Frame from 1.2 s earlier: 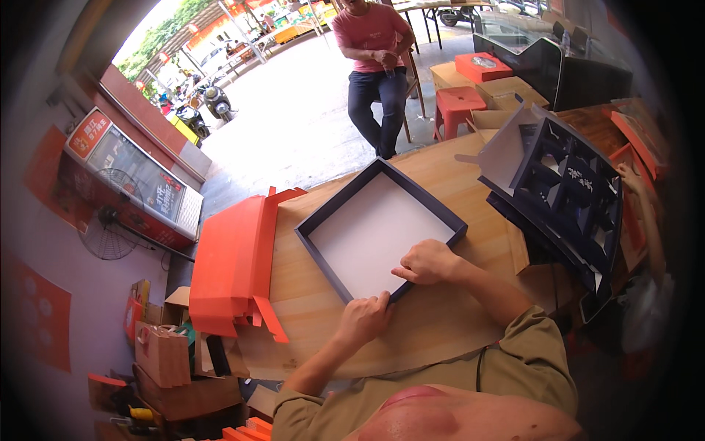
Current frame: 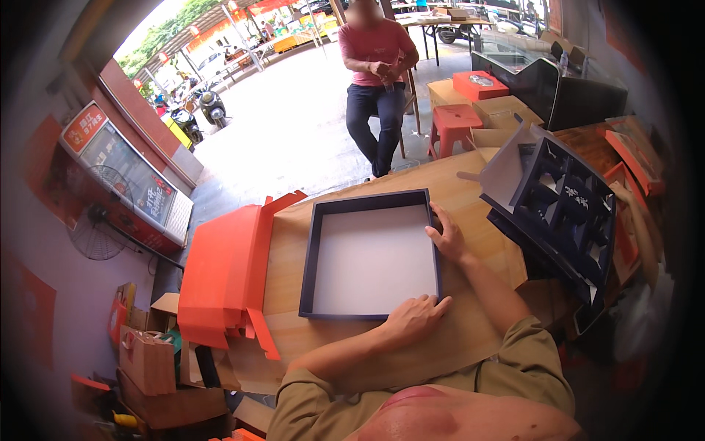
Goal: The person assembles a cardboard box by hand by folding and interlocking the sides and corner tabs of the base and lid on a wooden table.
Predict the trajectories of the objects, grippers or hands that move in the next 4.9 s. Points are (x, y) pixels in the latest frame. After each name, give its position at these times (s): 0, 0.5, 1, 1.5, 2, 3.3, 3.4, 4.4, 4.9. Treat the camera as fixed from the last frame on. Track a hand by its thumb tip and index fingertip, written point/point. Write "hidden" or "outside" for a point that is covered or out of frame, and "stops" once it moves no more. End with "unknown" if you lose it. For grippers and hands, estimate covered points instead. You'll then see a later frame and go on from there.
left hand: (441, 316)/(440, 304) (438, 318)/(435, 311) (440, 317)/(443, 293) (436, 318)/(443, 290) (436, 319)/(441, 293) (436, 313)/(444, 287) stops

